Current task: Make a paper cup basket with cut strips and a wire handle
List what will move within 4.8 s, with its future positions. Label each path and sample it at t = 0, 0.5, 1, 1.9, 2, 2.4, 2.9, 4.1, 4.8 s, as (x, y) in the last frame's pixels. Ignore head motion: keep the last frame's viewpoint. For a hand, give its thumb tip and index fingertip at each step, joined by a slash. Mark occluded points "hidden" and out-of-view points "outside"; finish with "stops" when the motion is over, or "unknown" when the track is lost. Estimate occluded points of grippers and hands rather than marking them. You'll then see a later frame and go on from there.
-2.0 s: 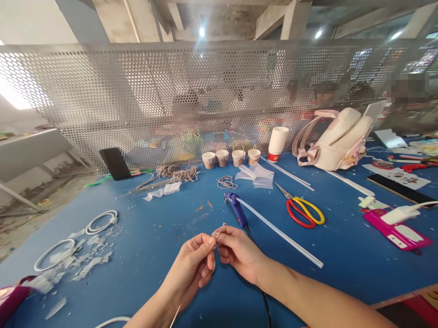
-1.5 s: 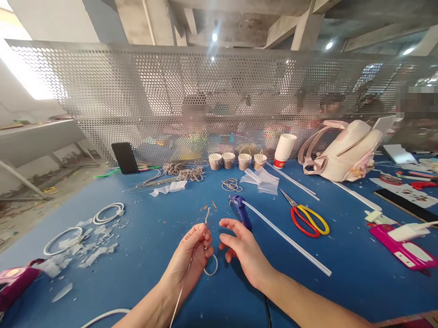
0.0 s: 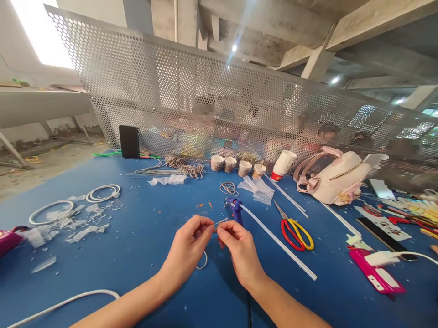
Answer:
thin metal wire with wrapped tip: (215, 225) (214, 228) (215, 231) (212, 228) (212, 228) (214, 227) (212, 226) (213, 235) (206, 246)
gray twine: (204, 265) (204, 266) (205, 265) (204, 268) (204, 268) (204, 267) (203, 267) (203, 281) (219, 282)
left hand: (215, 226)/(215, 231) (214, 229)/(214, 237) (215, 232)/(215, 244) (217, 228)/(210, 233) (217, 227)/(209, 236) (217, 229)/(211, 239) (215, 226)/(210, 239) (217, 235)/(211, 245) (211, 247)/(201, 257)
right hand: (217, 229)/(217, 232) (218, 236)/(217, 241) (218, 235)/(218, 239) (215, 234)/(215, 240) (215, 234)/(215, 240) (214, 233)/(214, 240) (211, 236)/(210, 244) (214, 235)/(214, 237) (212, 242)/(213, 244)

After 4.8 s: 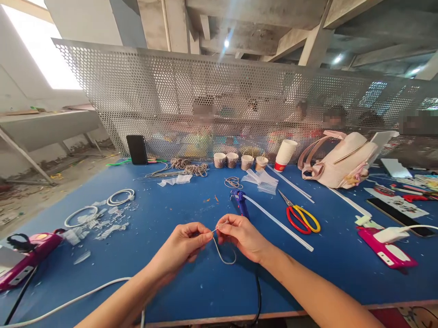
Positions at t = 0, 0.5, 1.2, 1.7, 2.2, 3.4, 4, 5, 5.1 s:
thin metal wire with wrapped tip: (213, 232) (198, 240) (199, 225) (202, 253) (188, 221) (188, 221) (197, 222) (202, 212) (202, 212)
gray twine: (227, 261) (224, 254) (217, 263) (221, 251) (197, 228) (187, 287) (189, 281) (196, 261) (196, 261)
blue hot glue gun: (241, 202) (241, 202) (241, 202) (241, 202) (241, 202) (241, 202) (241, 201) (230, 218) (230, 218)
left hand: (217, 233)/(209, 242) (193, 242)/(192, 255) (200, 225)/(193, 234) (202, 255)/(193, 265) (186, 224)/(186, 231) (190, 222)/(186, 230) (199, 222)/(192, 224) (203, 212)/(196, 218) (203, 212)/(196, 218)
right hand: (217, 228)/(219, 231) (207, 238)/(206, 243) (200, 225)/(203, 230) (199, 239)/(205, 239) (202, 237)/(198, 241) (216, 288)/(206, 271) (236, 208)/(238, 208) (225, 226)/(231, 242) (225, 227)/(231, 242)

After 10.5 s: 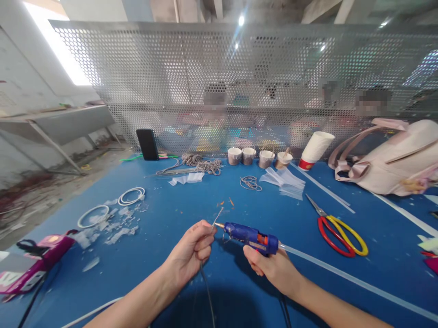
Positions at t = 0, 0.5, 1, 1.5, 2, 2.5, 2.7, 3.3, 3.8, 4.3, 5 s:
thin metal wire with wrapped tip: (214, 224) (210, 223) (206, 224) (211, 232) (211, 232) (214, 230) (216, 231) (217, 244) (218, 238) (219, 230) (212, 233)
gray twine: (209, 293) (206, 296) (202, 301) (201, 302) (202, 307) (205, 302) (206, 305) (205, 315) (207, 312) (210, 300) (213, 298)
blue hot glue gun: (252, 238) (254, 216) (256, 216) (255, 221) stops
left hand: (215, 228)/(204, 232) (213, 225)/(203, 229) (210, 226)/(200, 231) (214, 235)/(206, 236) (215, 234)/(206, 232) (219, 233)/(215, 239) (217, 232)/(216, 238) (218, 251)/(210, 254) (217, 251)/(213, 252) (218, 239)/(218, 247) (213, 237)/(211, 241)
right hand: (242, 250)/(253, 273) (249, 221)/(251, 230) (265, 234)/(273, 237) (210, 240)/(213, 241) (212, 237)/(214, 239) (218, 234)/(221, 237) (220, 233)/(223, 236) (214, 242)/(217, 240) (215, 244)/(215, 242) (215, 235)/(217, 235) (221, 239)/(217, 241)

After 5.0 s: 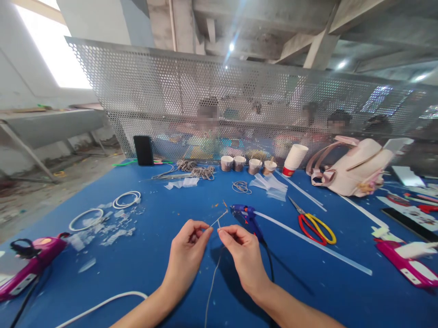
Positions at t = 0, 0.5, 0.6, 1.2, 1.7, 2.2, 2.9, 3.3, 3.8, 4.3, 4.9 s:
thin metal wire with wrapped tip: (211, 226) (214, 227) (213, 227) (206, 258) (204, 236) (209, 260) (202, 236) (199, 230) (195, 222) (213, 213) (215, 222)
gray twine: (213, 281) (213, 282) (213, 282) (211, 299) (211, 298) (211, 296) (210, 302) (210, 298) (206, 280) (207, 268) (207, 264)
left hand: (212, 230)/(210, 233) (215, 227)/(211, 236) (215, 229)/(209, 237) (205, 257)/(201, 267) (206, 237)/(201, 246) (211, 261)/(200, 267) (203, 237)/(199, 246) (202, 232)/(198, 239) (196, 224)/(193, 228) (214, 216)/(212, 217) (218, 222)/(214, 227)
right hand: (219, 231)/(215, 234) (215, 234)/(215, 240) (214, 233)/(216, 240) (213, 253)/(214, 255) (213, 245)/(207, 247) (208, 252)/(207, 253) (212, 245)/(205, 250) (201, 253)/(199, 266) (249, 239)/(255, 251) (244, 222)/(242, 217) (247, 229)/(246, 222)

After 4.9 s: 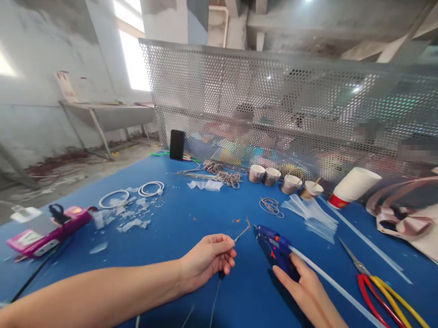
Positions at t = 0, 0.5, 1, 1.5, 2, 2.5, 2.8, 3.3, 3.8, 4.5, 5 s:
thin metal wire with wrapped tip: (235, 241) (234, 239) (232, 240) (232, 242) (233, 242) (234, 244) (234, 245) (234, 244) (244, 255) (251, 275) (250, 274)
gray twine: (216, 296) (212, 323) (212, 323) (214, 310) (214, 310) (214, 311) (215, 311) (214, 312) (215, 321) outside outside
blue hot glue gun: (276, 245) (274, 245) (281, 271) (277, 273) (275, 272) (276, 272) (278, 272) (279, 273) (307, 256) (301, 254) (303, 258)
left hand: (238, 242)/(233, 247) (236, 241)/(232, 245) (234, 243)/(230, 246) (232, 245)/(230, 248) (235, 248)/(231, 249) (237, 249)/(233, 250) (237, 250)/(233, 250) (237, 249)/(232, 251) (248, 259)/(240, 261) (257, 286)/(249, 284) (255, 289)/(247, 289)
right hand: (274, 263)/(272, 251) (271, 249)/(268, 243) (269, 270)/(264, 277) (263, 276)/(268, 297) (260, 276)/(267, 295) (260, 276)/(270, 297) (260, 275)/(270, 297) (261, 275)/(271, 298) (276, 252)/(273, 252) (269, 253)/(267, 257) (268, 255)/(268, 260)

